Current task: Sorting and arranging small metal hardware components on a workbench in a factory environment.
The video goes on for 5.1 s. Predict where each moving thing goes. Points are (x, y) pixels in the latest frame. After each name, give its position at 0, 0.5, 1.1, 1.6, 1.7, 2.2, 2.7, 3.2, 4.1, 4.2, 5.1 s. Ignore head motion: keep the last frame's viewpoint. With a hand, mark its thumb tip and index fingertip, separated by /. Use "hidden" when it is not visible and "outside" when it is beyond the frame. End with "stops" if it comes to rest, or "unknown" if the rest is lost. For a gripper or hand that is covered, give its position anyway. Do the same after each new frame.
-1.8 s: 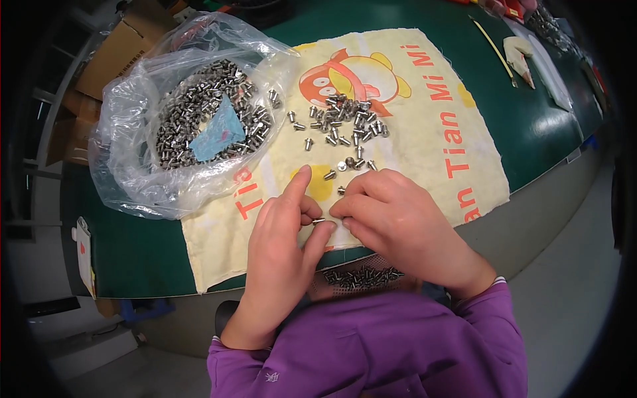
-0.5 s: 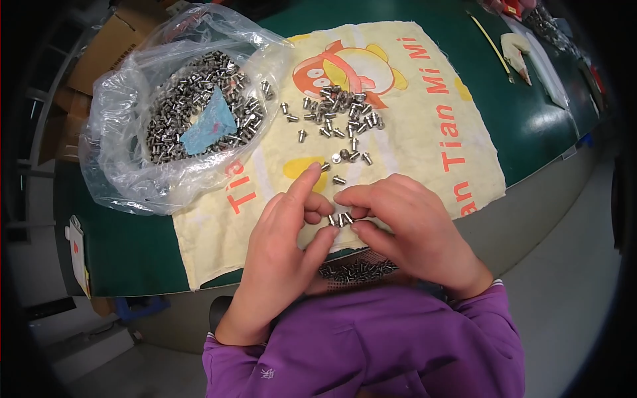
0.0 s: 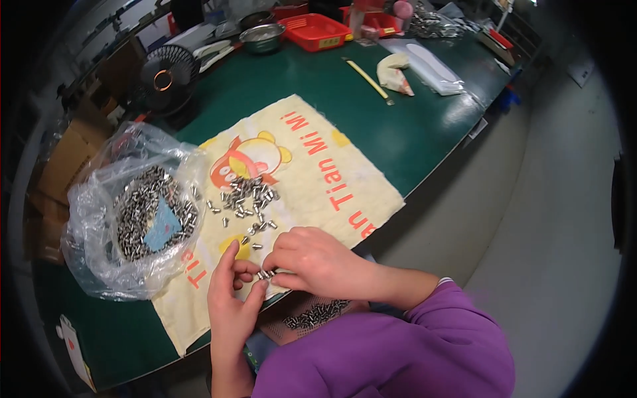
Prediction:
small bunch of silver screws: (266, 275) (265, 272) (265, 272) (265, 272) (265, 272) (265, 272) (277, 265) (282, 267) (274, 271) (273, 271) (265, 276)
pink plastic mesh basket with screws: (311, 315) (311, 315) (296, 286) (302, 283) (304, 285) (301, 304) stops
left hand: (263, 286)/(236, 242) (245, 313)/(232, 300) (267, 314)/(255, 310) (277, 313)/(265, 314) (274, 325)/(257, 319) (223, 300)/(210, 280) (278, 273)/(270, 260) (282, 275)/(277, 263) (275, 281)/(251, 237) (275, 281)/(251, 236) (256, 287)/(231, 244)
right hand: (279, 279)/(272, 266) (314, 282)/(314, 269) (337, 268)/(335, 243) (346, 267)/(350, 239) (359, 262)/(358, 242) (291, 228)/(282, 219) (275, 247)/(267, 240) (302, 250)/(289, 245) (290, 272)/(267, 252) (288, 272)/(266, 251) (285, 279)/(260, 254)

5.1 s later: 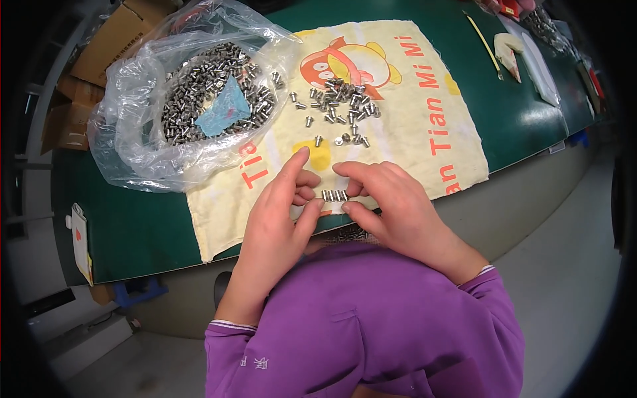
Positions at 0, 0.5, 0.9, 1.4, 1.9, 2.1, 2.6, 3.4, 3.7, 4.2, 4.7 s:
small bunch of silver screws: (343, 140) (343, 140) (343, 140) (343, 140) (342, 140) (339, 162) (336, 176) stops
left hand: (317, 203)/(307, 148) (321, 207)/(316, 154) (327, 210)/(316, 154) (324, 212)/(321, 156) (329, 165)/(319, 115) (332, 171)/(326, 122) (324, 184)/(329, 136) (322, 186)/(310, 131) (316, 177)/(312, 126) (322, 192)/(319, 139) (323, 189)/(316, 133)
right hand: (354, 205)/(342, 170) (347, 208)/(340, 173) (348, 210)/(340, 185) (346, 215)/(347, 201) (358, 154)/(356, 133) (352, 168)/(348, 153) (359, 174)/(356, 165) (357, 175)/(351, 159) (359, 160)/(351, 148) (353, 186)/(361, 172) (354, 188)/(362, 174)

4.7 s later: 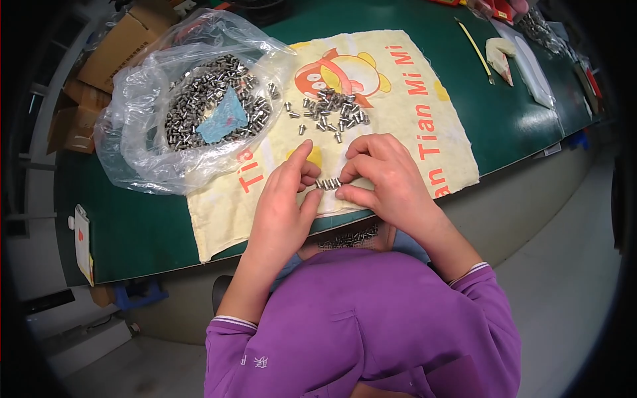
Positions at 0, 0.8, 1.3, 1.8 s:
small bunch of silver screws: (328, 184) (320, 188) (320, 189) (320, 194)
left hand: (316, 193)/(309, 141) (301, 197)/(292, 147) (311, 198)/(300, 150) (310, 202)/(296, 146)
right hand: (345, 193)/(353, 179) (343, 196)/(345, 185) (335, 194)/(344, 187) (336, 200)/(344, 191)

